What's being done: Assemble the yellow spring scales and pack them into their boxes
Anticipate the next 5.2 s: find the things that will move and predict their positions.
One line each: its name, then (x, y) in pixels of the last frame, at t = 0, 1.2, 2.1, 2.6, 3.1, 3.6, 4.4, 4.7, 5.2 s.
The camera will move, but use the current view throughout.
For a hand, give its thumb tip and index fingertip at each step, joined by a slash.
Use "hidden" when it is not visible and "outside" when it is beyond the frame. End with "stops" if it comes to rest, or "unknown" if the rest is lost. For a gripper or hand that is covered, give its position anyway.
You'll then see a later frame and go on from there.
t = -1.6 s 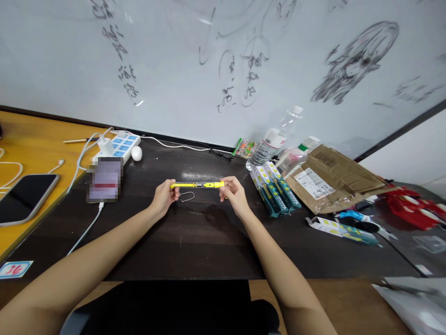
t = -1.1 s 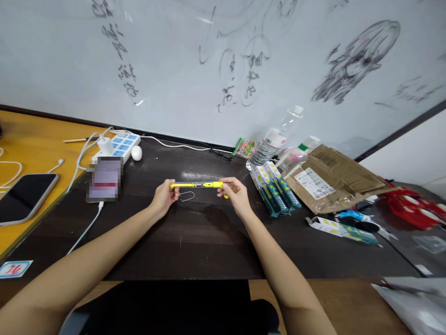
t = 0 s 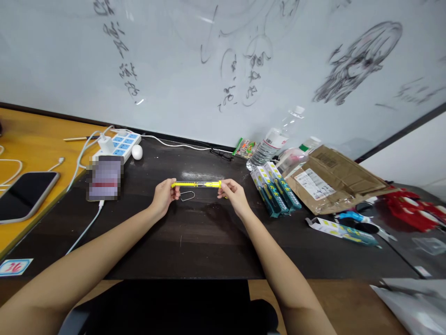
small yellow end cap: hidden hidden (226, 194) (224, 183) stops
right hand: (234, 180)/(232, 180) (235, 181)/(234, 174) (240, 190)/(239, 187) (237, 182)/(239, 178) (234, 183)/(236, 181) (236, 181)/(236, 183) (239, 179)/(237, 189) (238, 179)/(236, 188) (235, 185)/(235, 175)

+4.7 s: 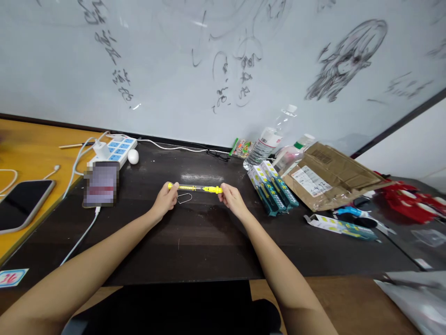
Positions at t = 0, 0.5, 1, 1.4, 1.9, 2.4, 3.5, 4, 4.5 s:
left hand: (195, 177)/(188, 185) (195, 177)/(189, 189) (195, 177)/(193, 189) (196, 179)/(193, 187) (200, 182)/(200, 182) (199, 180)/(193, 185) stops
right hand: (235, 180)/(234, 189) (231, 186)/(232, 176) (231, 186)/(232, 177) (234, 182)/(235, 175) (234, 181)/(235, 174) (233, 181)/(233, 175) (237, 181)/(238, 176) (236, 182)/(237, 177) (234, 181)/(233, 180)

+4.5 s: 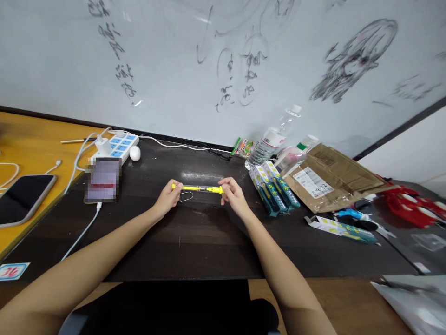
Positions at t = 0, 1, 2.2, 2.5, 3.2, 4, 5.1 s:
small yellow end cap: (221, 190) (222, 185) (224, 184) (225, 183) stops
right hand: (235, 180)/(234, 180) (233, 181)/(233, 178) (234, 180)/(236, 178) (235, 181)/(237, 174) (235, 180)/(241, 176) stops

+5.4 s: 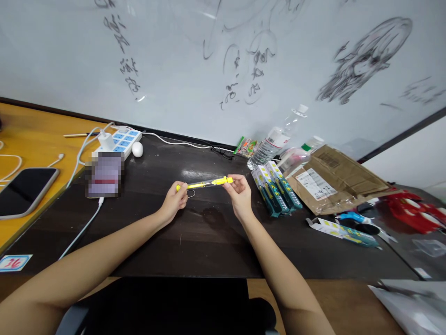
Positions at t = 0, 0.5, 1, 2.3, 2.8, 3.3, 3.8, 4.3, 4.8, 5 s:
yellow spring scale tube: (203, 184) (203, 183) (205, 183) (204, 183) (204, 184) (208, 184) (212, 189) (219, 186) (213, 190) (210, 191)
small yellow end cap: (230, 180) (230, 179) (233, 179) (231, 179) (231, 179) (235, 176) (240, 183) (235, 165) (223, 169) (218, 168)
left hand: (204, 179)/(199, 184) (204, 178)/(199, 184) (205, 178)/(200, 184) (205, 179)/(199, 184) (204, 179)/(200, 185) (207, 181)/(202, 186) (209, 185)/(207, 191) (214, 194)/(217, 190) (213, 209)/(215, 204) (214, 208)/(214, 206)
right hand: (238, 179)/(243, 173) (238, 179)/(243, 175) (239, 179)/(244, 172) (239, 178)/(244, 173) (238, 178)/(244, 173) (234, 180)/(240, 182) (226, 185)/(220, 183) (229, 182)/(224, 188) (221, 192)/(219, 193) (219, 194)/(217, 195)

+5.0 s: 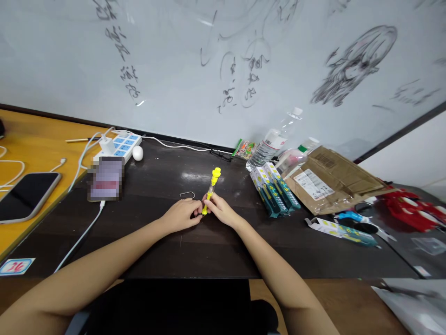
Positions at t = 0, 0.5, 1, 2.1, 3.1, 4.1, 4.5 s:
yellow spring scale tube: (210, 193) (200, 202) (202, 202) (201, 203) (202, 203) stops
small yellow end cap: (217, 170) (210, 176) (220, 191) (219, 193) (219, 195) (219, 195) (220, 199)
left hand: (214, 210)/(214, 208) (215, 197)/(218, 178) (216, 202)/(225, 188) (216, 201)/(225, 186) (217, 201)/(226, 185) (217, 201)/(226, 186) (218, 203)/(228, 189)
right hand: (219, 195)/(217, 197) (211, 210)/(209, 204) (234, 187)/(232, 184) (232, 191)/(229, 186) (232, 191)/(230, 187) (232, 190)/(231, 189) (232, 188)/(233, 194)

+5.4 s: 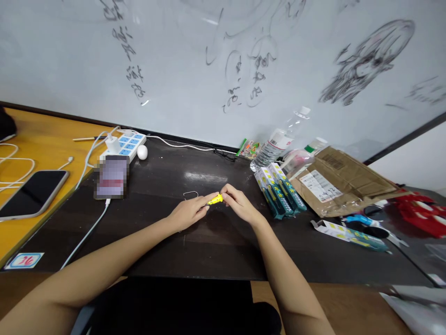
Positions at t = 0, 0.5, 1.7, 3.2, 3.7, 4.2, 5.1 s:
right hand: (236, 189)/(236, 194) (237, 187)/(238, 194) (234, 192)/(233, 187) (232, 186)/(236, 189) (231, 186)/(236, 189) (232, 186)/(236, 189) (233, 188)/(231, 184)

